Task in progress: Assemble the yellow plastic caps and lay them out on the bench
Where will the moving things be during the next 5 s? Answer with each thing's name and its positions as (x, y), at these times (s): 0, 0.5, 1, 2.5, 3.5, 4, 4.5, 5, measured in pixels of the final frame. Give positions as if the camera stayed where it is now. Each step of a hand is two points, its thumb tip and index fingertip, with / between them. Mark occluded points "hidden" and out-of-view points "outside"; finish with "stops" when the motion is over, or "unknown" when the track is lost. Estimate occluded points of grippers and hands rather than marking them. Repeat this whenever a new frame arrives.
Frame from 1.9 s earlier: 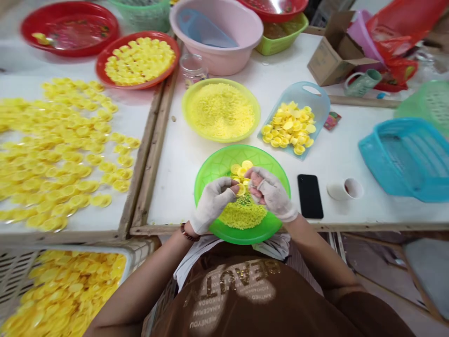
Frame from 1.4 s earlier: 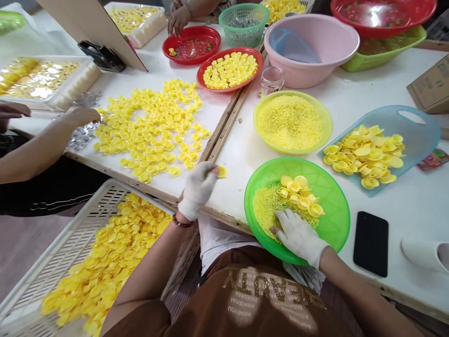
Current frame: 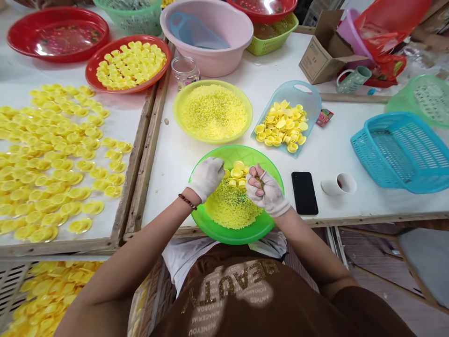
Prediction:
yellow plastic cap: hidden (230, 172) (232, 181) (228, 185) (175, 186) (104, 220) stops
left hand: (222, 169)/(222, 170) (226, 174)/(228, 175) (230, 178)/(232, 177) (224, 186)/(228, 182) (161, 188)/(166, 184) (95, 221)/(96, 228) (228, 185)/(233, 186) (243, 188)/(241, 188)
right hand: (254, 162)/(255, 175) (256, 161)/(255, 173) (235, 180)/(235, 184) (242, 193)/(233, 188) unknown

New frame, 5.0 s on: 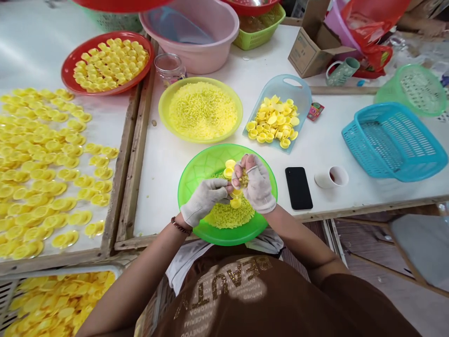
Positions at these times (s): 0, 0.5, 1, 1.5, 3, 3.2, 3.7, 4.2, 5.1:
yellow plastic cap: (236, 192) (228, 189) (225, 191) (180, 190) hidden hidden hidden hidden hidden
yellow plastic cap: hidden hidden hidden hidden hidden (215, 186) (224, 195) (227, 196) (122, 175)
left hand: (235, 189)/(234, 189) (227, 189)/(226, 187) (222, 187)/(220, 187) (169, 191)/(173, 192) (219, 188)/(219, 193) (217, 190)/(216, 183) (226, 198)/(224, 192) (226, 200)/(227, 191) (213, 203)/(213, 196)
right hand: (252, 153)/(246, 168) (244, 168)/(241, 179) (234, 196)/(226, 194) (231, 203)/(232, 206) (218, 207)/(224, 211) (230, 180)/(228, 189) (235, 158)/(233, 172) (238, 160)/(236, 173) (227, 200)/(229, 204)

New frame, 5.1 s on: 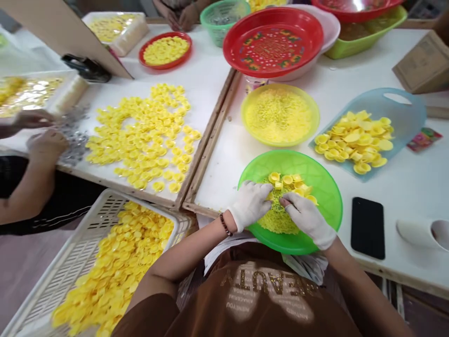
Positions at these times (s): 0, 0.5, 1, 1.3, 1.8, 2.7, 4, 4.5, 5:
red patterned round tray: (273, 43) (273, 43) (273, 43) (273, 43) (273, 43) (273, 43) (273, 43) (253, 35) hidden
yellow plastic cap: (205, 152) (174, 133) hidden hidden hidden hidden hidden hidden hidden
yellow plastic cap: hidden hidden hidden hidden (276, 179) (291, 195) (270, 182) (267, 181) (231, 215)
left hand: (270, 200)/(270, 193) (176, 139)/(175, 133) (188, 135)/(183, 136) (251, 151)/(255, 152) (274, 178)/(272, 179) (294, 194)/(284, 189) (269, 179)/(268, 178) (265, 180)/(266, 178) (228, 212)/(230, 209)
right hand: (282, 201)/(282, 206) (276, 206)/(278, 213) (277, 203)/(274, 206) (265, 216)/(267, 211) (293, 181)/(291, 190) (330, 171)/(318, 184) (290, 138)/(287, 135) (275, 37)/(273, 46) unknown

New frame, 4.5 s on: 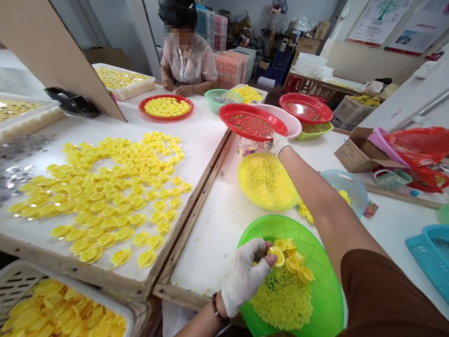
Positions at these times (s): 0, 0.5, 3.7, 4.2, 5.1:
red patterned round tray: (253, 123) hidden (201, 208) stops
yellow plastic cap: (276, 256) (245, 314) (242, 212) stops
left hand: (276, 256)/(273, 251) (248, 315)/(244, 305) (246, 208)/(243, 205) (282, 257)/(283, 255) (308, 274)/(298, 275)

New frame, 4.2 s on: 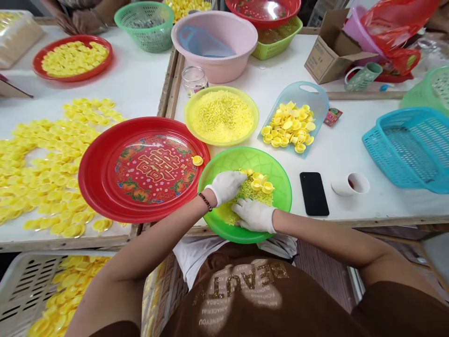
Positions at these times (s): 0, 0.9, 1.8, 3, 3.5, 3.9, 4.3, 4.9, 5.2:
yellow plastic cap: hidden (248, 195) (241, 189) (235, 185) (195, 169) stops
yellow plastic cap: hidden hidden hidden hidden hidden hidden (241, 182) (249, 192) (240, 182)
left hand: (240, 184)/(243, 183) (251, 189)/(248, 193) (240, 187)/(236, 189) (231, 184)/(229, 187) (190, 166)/(190, 171) (235, 176)/(241, 178) (243, 177)/(240, 182) (250, 186)/(248, 190) (238, 180)/(236, 178)
right hand: (236, 224)/(234, 214) (260, 156)/(259, 167) (249, 191)/(249, 188) (249, 195)/(244, 189) (243, 200)/(241, 197) (233, 223)/(237, 220) (251, 171)/(253, 182) (263, 153)/(260, 166) (251, 184)/(255, 192)

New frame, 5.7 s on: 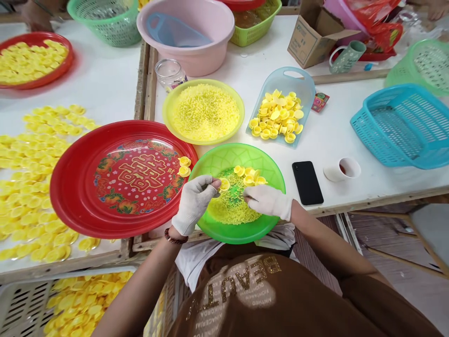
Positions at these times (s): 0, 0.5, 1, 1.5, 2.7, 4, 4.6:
yellow plastic cap: (223, 184) (177, 149) stops
yellow plastic cap: hidden hidden hidden (236, 171) (244, 186) (231, 191) (174, 184)
left hand: (223, 183)/(219, 186) (171, 146)/(173, 152) (217, 164)/(222, 162) (236, 174)/(235, 171) (244, 191)/(242, 185) (228, 195)/(231, 189) (173, 187)/(174, 181)
right hand: (245, 199)/(245, 203) (235, 203)/(235, 199) (227, 222)/(234, 221) (242, 171)/(247, 182) (257, 149)/(255, 161) (236, 188)/(241, 191) (237, 194)/(244, 198)

